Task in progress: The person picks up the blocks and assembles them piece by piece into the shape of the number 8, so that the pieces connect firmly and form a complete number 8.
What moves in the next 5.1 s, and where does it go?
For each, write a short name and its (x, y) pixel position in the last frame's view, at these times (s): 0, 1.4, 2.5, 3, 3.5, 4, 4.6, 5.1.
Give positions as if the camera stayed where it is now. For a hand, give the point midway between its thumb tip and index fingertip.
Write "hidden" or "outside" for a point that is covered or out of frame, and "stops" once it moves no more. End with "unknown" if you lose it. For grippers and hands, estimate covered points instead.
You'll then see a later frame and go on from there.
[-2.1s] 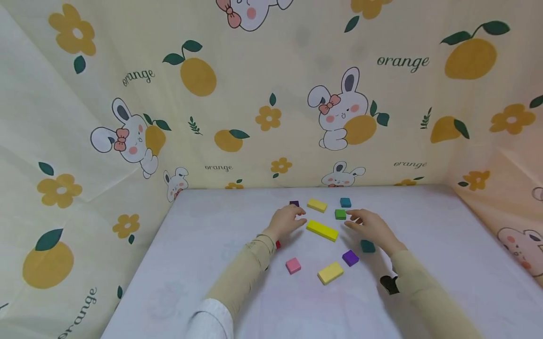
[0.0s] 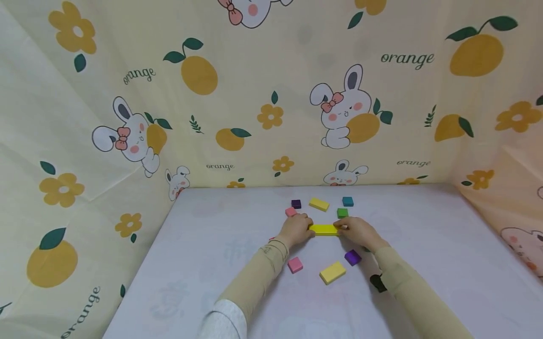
teal square block: hidden (368, 246) (347, 239) stops
right hand: (341, 229) (372, 246) (351, 238) (351, 238) (351, 233) (349, 211) (346, 213) (346, 217)

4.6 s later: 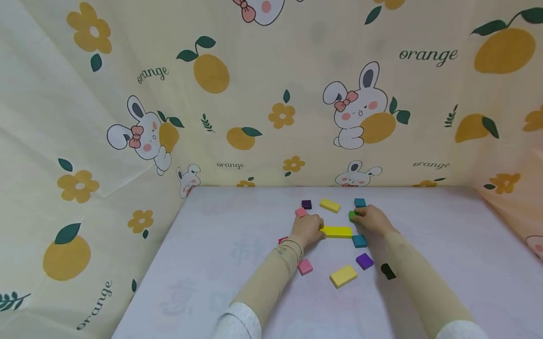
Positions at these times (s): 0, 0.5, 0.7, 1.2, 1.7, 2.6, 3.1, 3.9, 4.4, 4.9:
pink square block: (300, 213) (300, 213) (300, 213) (300, 213) (300, 213) (301, 213) (302, 213) (305, 217) (312, 222) (314, 223)
left hand: (329, 231) (330, 231) (330, 231) (330, 231) (330, 230) (315, 215) (305, 212) (308, 219) (315, 222) (316, 224)

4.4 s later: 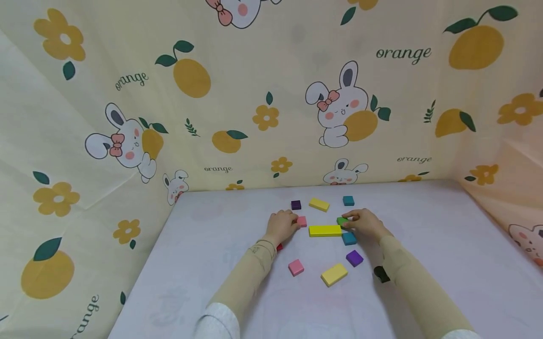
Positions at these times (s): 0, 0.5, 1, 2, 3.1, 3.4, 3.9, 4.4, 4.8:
red square block: (280, 247) (280, 247) (280, 247) (275, 244) (275, 243) (280, 242) (297, 239) (303, 239) (304, 239)
left hand: (304, 222) (306, 223) (305, 223) (279, 247) (279, 245) (284, 245) (301, 240) (306, 239) (307, 239)

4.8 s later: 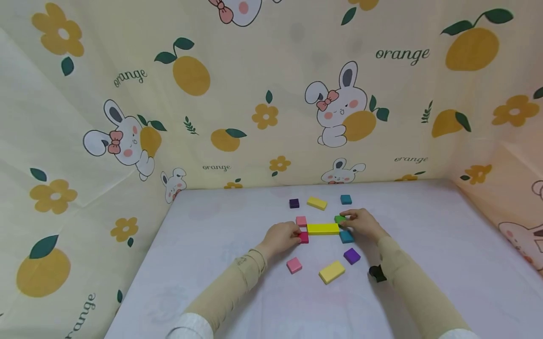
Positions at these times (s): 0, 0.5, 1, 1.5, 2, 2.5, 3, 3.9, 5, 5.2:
pink square block: (294, 265) (294, 265) (294, 265) (294, 265) (294, 265) (294, 265) (294, 265) (295, 267) (302, 260) (306, 258)
left hand: (306, 238) (306, 238) (306, 239) (307, 238) (306, 236) (306, 236) (307, 237) (301, 257) (302, 263) (306, 261)
right hand: (345, 219) (345, 219) (352, 222) (358, 251) (358, 255) (354, 252) stops

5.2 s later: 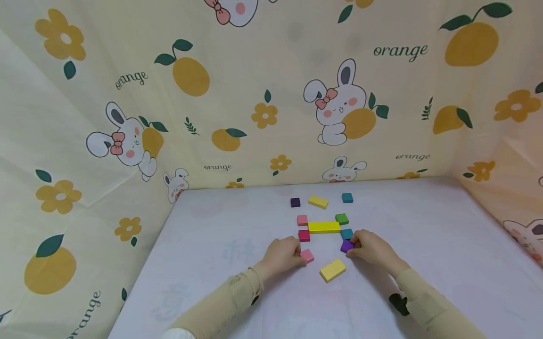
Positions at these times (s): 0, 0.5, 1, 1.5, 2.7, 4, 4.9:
pale yellow rectangular block: (333, 270) (333, 270) (333, 270) (333, 270) (329, 260) (328, 252) (328, 253)
right hand: (353, 250) (353, 250) (352, 251) (353, 250) (338, 260) (337, 251) (348, 205)

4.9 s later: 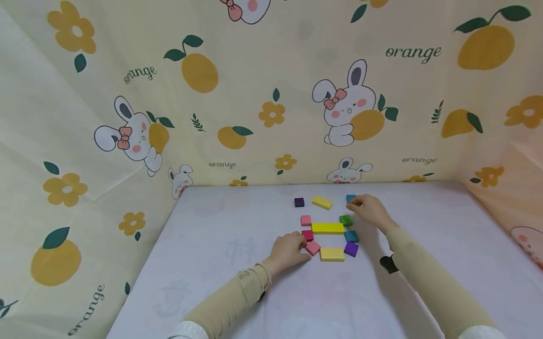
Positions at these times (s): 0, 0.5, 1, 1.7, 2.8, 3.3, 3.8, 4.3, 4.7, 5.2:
teal square block: (351, 199) (351, 198) (350, 199) (342, 205) (340, 209) stops

